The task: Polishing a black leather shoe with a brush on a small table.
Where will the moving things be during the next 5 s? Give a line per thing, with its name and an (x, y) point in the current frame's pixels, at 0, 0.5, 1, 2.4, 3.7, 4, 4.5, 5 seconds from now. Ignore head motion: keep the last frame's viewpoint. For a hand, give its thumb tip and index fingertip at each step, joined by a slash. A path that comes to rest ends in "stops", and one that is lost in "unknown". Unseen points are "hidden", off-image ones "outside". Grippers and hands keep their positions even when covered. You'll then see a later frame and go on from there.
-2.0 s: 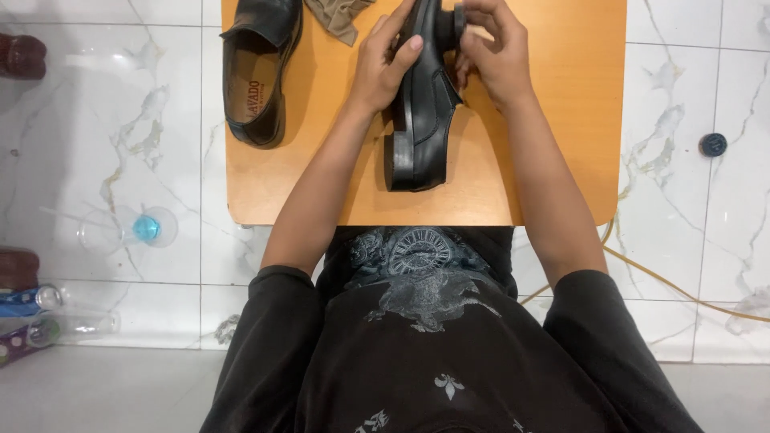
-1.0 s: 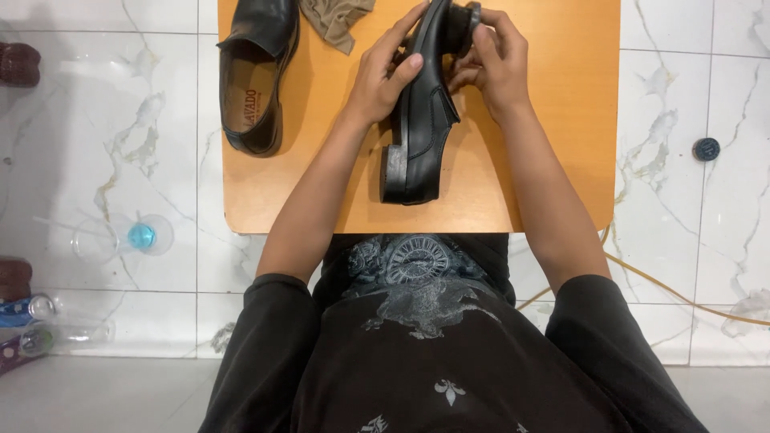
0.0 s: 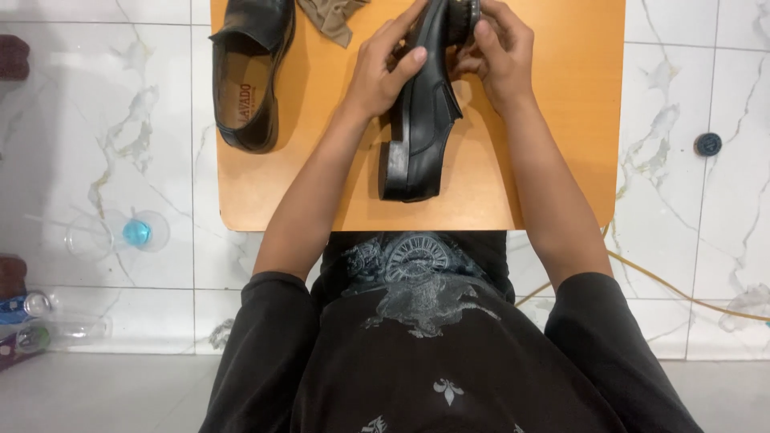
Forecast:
oval black shoe brush: (463, 19) (459, 17) (469, 8) (452, 67) (457, 39) (454, 42) (466, 32) (458, 53)
left hand: (423, 56)/(425, 0) (413, 55)/outside (414, 57)/(423, 4) (429, 52)/(423, 4) (426, 34)/outside (425, 38)/outside (429, 53)/(416, 3) (428, 55)/(419, 6)
right hand: (480, 27)/(472, 5) (476, 35)/outside (482, 15)/outside (445, 80)/(449, 25) (464, 33)/outside (464, 43)/outside (477, 23)/outside (466, 50)/(470, 8)

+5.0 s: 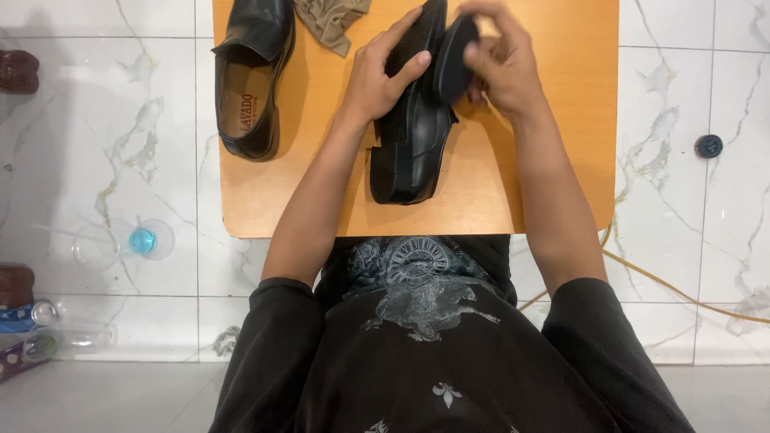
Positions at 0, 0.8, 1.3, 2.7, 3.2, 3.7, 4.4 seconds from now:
oval black shoe brush: (456, 58) (459, 71) (456, 72) (465, 34) (455, 58) stops
left hand: (427, 60)/(417, 12) (425, 56)/(413, 10) (424, 54)/(412, 9) (427, 58)/(414, 11) (425, 61)/(416, 11) (424, 60)/(416, 13) (417, 74)/(426, 8)
right hand: (463, 55)/(467, 13) (465, 67)/(458, 31) (461, 69)/(456, 27) (484, 20)/outside (463, 52)/(463, 14) (468, 45)/(465, 12) (479, 37)/(464, 26)

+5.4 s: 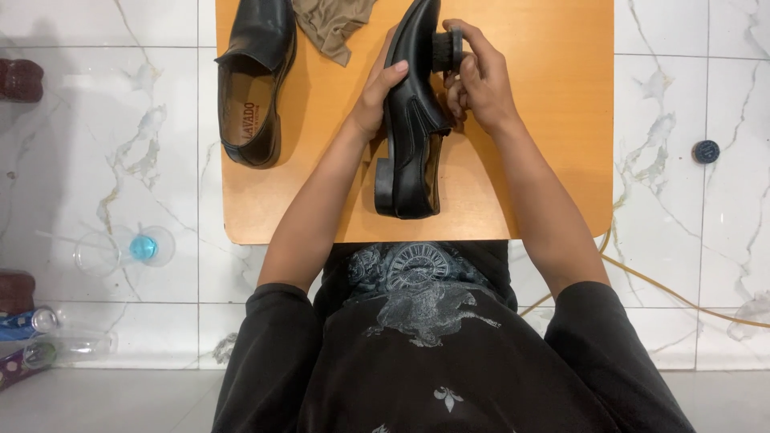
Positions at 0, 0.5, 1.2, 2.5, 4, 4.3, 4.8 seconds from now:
oval black shoe brush: (449, 51) (455, 36) (466, 38) (455, 39) (439, 54) (438, 58) (465, 56)
left hand: (402, 70)/(416, 20) (413, 83)/(423, 25) (412, 85)/(422, 32) (402, 78)/(416, 66) (388, 64)/(399, 56) (394, 60)/(403, 57) (395, 61)/(409, 37)
right hand: (471, 65)/(446, 25) (467, 41)/(455, 18) (484, 60)/(466, 9) (466, 45)/(460, 16) (448, 60)/(448, 34) (446, 65)/(446, 36) (463, 161)/(469, 96)

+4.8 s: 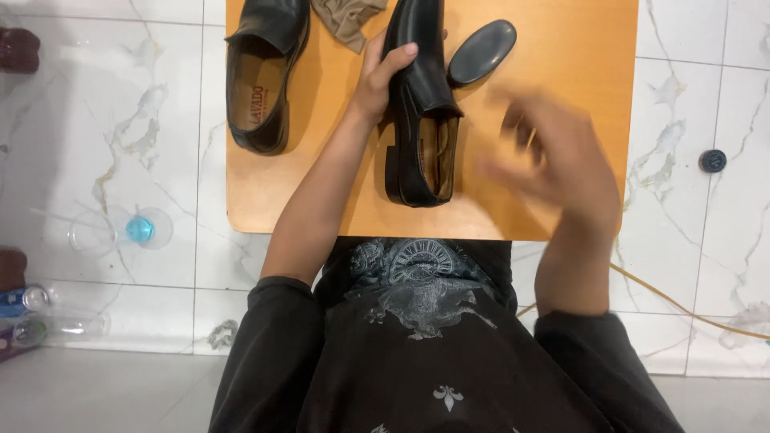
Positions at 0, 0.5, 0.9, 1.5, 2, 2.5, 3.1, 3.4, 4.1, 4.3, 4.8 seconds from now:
oval black shoe brush: (481, 52) (481, 52) (481, 52) (481, 52) (481, 52) (481, 52) (482, 44) (498, 27) (447, 58) (442, 49) (445, 58)
left hand: (412, 52)/(426, 28) (415, 48)/(431, 32) (416, 49)/(434, 30) (416, 50)/(430, 38) (417, 51)/(429, 43) (415, 52)/(429, 35) (411, 45)/(429, 43) (411, 47)/(430, 30) (395, 45)/(403, 2) (390, 40)/outside (386, 40)/(410, 31)
right hand: (478, 159)/(489, 92) (383, 264)/(382, 242) (486, 134)/(440, 115) (437, 170)/(403, 164) (412, 237)/(401, 216) (445, 277)/(442, 242) (465, 86)/(455, 40) (460, 49)/outside (447, 38)/(464, 63) (458, 51)/(453, 55) (458, 74)/(464, 63)

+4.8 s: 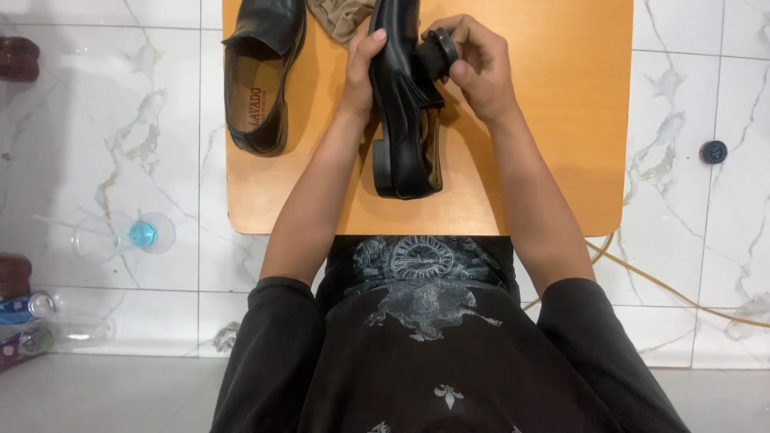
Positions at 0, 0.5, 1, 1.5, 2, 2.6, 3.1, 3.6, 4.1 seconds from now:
black leather shoe: (403, 82) (392, 76) (394, 81) (391, 82) (389, 79) (398, 80) (395, 77) (376, 58) (380, 53)
oval black shoe brush: (437, 54) (428, 45) (429, 54) (435, 26) (430, 38) (443, 37) (435, 43) (430, 60) (431, 66)
left hand: (377, 37)/(402, 27) (373, 37)/(394, 7) (376, 42)/(392, 14) (373, 44)/(389, 15) (368, 41)/(385, 16) (381, 43)/outside (380, 47)/outside (338, 25)/(352, 5) (355, 40)/(370, 13)
right hand: (450, 69)/(457, 59) (426, 56)/(433, 35) (418, 83)/(452, 65) (434, 41)/(455, 46) (438, 41)/outside (450, 30)/(448, 2) (439, 49)/(443, 23) (439, 65)/(426, 46) (436, 72)/(428, 56)

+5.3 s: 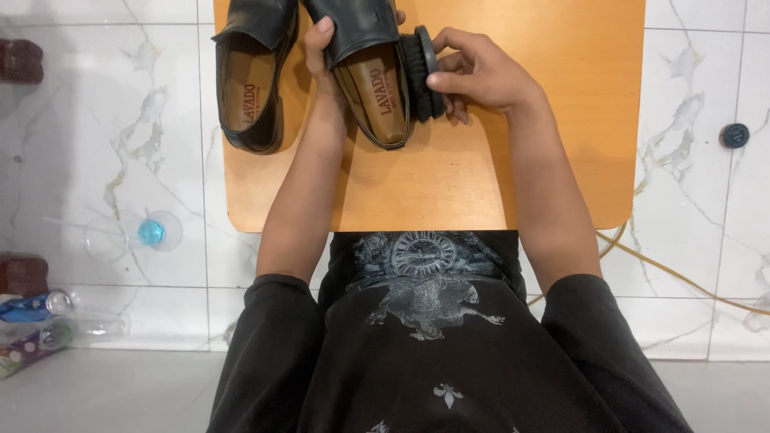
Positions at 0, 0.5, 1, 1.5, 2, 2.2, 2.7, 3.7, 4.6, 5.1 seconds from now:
black leather shoe: (362, 40) (378, 43) (381, 52) (385, 54) (386, 69) (391, 79) (402, 78) stops
oval black shoe brush: (423, 73) (430, 41) (438, 29) (442, 26) (444, 17) (456, 11) (459, 15) (450, 39) (460, 33) (447, 44)
left hand: (324, 27)/outside (344, 28)/(367, 13) (351, 29)/outside (336, 17)/outside (354, 25)/(399, 8) (366, 35)/(391, 35) (394, 48)/outside (404, 27)/outside (417, 36)/outside (413, 38)/outside
right hand: (431, 84)/(429, 64) (439, 56)/(420, 17) (452, 31)/outside (454, 40)/outside (450, 21)/outside (471, 19)/outside (475, 13)/outside (452, 20)/(456, 31) (457, 18)/outside (444, 33)/outside

